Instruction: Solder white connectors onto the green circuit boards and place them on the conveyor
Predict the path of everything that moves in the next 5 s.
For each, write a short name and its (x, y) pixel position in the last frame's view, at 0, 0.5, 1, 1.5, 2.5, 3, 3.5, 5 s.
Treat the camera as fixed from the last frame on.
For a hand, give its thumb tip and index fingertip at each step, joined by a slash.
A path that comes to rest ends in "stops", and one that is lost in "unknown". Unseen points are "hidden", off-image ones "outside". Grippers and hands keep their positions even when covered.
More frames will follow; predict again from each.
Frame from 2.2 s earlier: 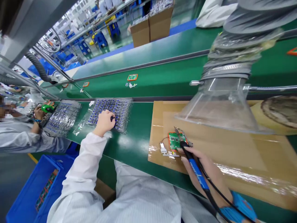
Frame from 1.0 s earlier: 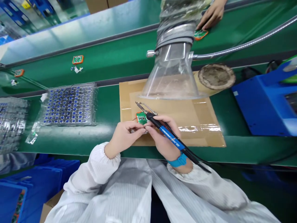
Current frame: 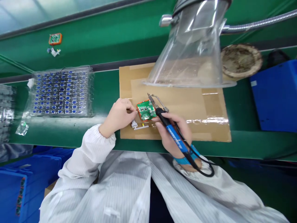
blue and black soldering iron: (174, 134) (191, 136) (184, 137) (184, 138) (190, 138) (202, 139) (209, 139) hidden
green circuit board with orange rim: (146, 111) (147, 110) (146, 110) (146, 110) (146, 110) (145, 110) (39, 39) (39, 39)
left hand: (135, 112)/(133, 116) (134, 112)/(133, 116) (134, 112)/(134, 116) (133, 113)/(133, 116) (134, 113)/(133, 117) (132, 112)/(131, 114) (111, 68)/(106, 59) (71, 111)/(74, 111)
right hand: (156, 124)/(160, 115) (165, 128)/(167, 124) (162, 126)/(162, 123) (161, 127)/(163, 124) (165, 128)/(167, 123) (175, 127)/(177, 124) (183, 127)/(183, 125) unknown

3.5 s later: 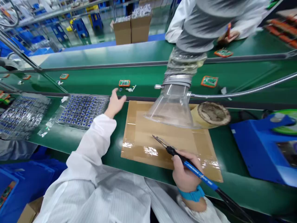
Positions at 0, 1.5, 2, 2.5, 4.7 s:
blue and black soldering iron: (194, 170) hidden hidden (166, 154) (173, 157)
left hand: (125, 100)/(123, 94) (88, 123)/(90, 124) (131, 137)/(129, 135) (154, 152)/(152, 148) unknown

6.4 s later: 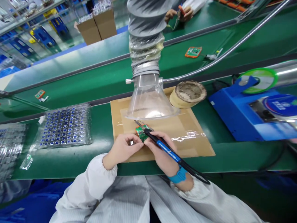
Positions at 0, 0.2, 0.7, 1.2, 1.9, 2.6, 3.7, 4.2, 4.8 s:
blue and black soldering iron: (164, 147) (166, 147) (182, 153) (179, 154) (177, 157) (193, 150) (197, 145) (200, 150) (161, 153)
green circuit board with orange rim: (143, 132) (143, 133) (146, 135) (147, 136) (148, 137) (148, 137) (86, 83) stops
green circuit board with orange rim: (194, 52) (194, 52) (194, 52) (194, 52) (194, 52) (194, 52) (194, 52) (176, 77) (137, 134)
left hand: (144, 144)/(140, 147) (139, 140)/(137, 144) (134, 136)/(133, 139) stops
right hand: (145, 140)/(150, 135) (148, 138)/(153, 134) (163, 145)/(163, 143) (159, 146)/(160, 144) (158, 149)/(159, 146) (172, 141)/(173, 140) (175, 135)/(177, 134) (176, 139)/(178, 137) (148, 147)/(149, 137)

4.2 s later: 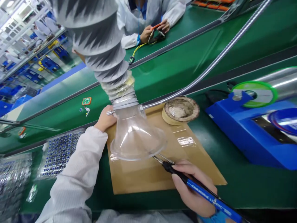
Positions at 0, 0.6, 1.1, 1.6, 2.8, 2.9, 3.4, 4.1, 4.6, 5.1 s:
blue and black soldering iron: (200, 190) (159, 187) (156, 186) (164, 189) (172, 191) (181, 191) (177, 191) (174, 194) (173, 195) (181, 196)
green circuit board with orange rim: (137, 137) (124, 174) (128, 178) (125, 181) (126, 181) (129, 175) (128, 173) (126, 173) (125, 174) (124, 176)
right hand: (173, 172)/(173, 170) (144, 180)/(145, 165) (143, 178)/(140, 165) (146, 179)/(147, 166) (148, 176)/(150, 167) (155, 175)/(156, 168) (155, 180)/(155, 177) (152, 180)/(152, 180) (153, 182)/(153, 180) (157, 180)/(158, 178)

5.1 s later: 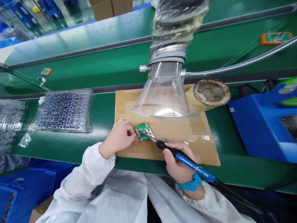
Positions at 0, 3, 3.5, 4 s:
blue and black soldering iron: (187, 162) (184, 140) (172, 146) (190, 160)
green circuit board with orange rim: (144, 132) hidden (88, 30) (88, 30)
right hand: (164, 148)/(165, 146) (168, 131)/(172, 128) (157, 135)/(157, 132) (178, 150)/(172, 144)

